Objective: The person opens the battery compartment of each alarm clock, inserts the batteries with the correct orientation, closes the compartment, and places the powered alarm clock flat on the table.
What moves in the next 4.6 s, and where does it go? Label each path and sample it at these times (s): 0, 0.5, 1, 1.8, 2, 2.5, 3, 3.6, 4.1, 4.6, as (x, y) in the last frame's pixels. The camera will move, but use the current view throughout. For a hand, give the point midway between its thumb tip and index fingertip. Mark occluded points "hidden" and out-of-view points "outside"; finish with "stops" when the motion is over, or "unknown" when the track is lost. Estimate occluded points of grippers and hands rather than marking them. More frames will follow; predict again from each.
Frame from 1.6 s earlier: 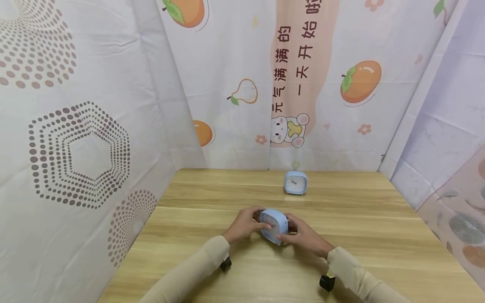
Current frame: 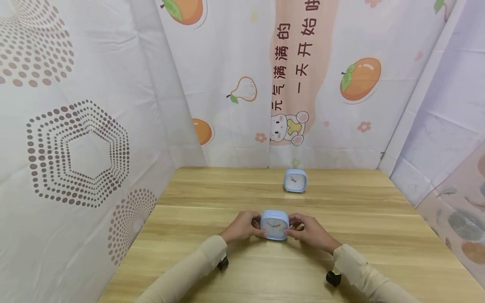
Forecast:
light blue square alarm clock: (274, 225) (270, 211) (266, 188) (263, 182) stops
left hand: (265, 232) (262, 217) (258, 193) (255, 187) (255, 186) (255, 186) (255, 185) (252, 188) (254, 194) (264, 209)
right hand: (283, 228) (279, 212) (274, 189) (271, 181) (271, 181) (270, 180) (270, 179) (270, 183) (282, 194) (294, 211)

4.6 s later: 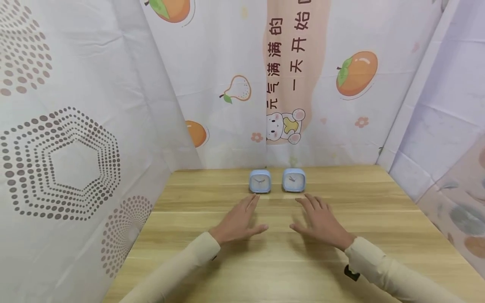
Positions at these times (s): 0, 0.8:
left hand: (261, 212) (263, 226)

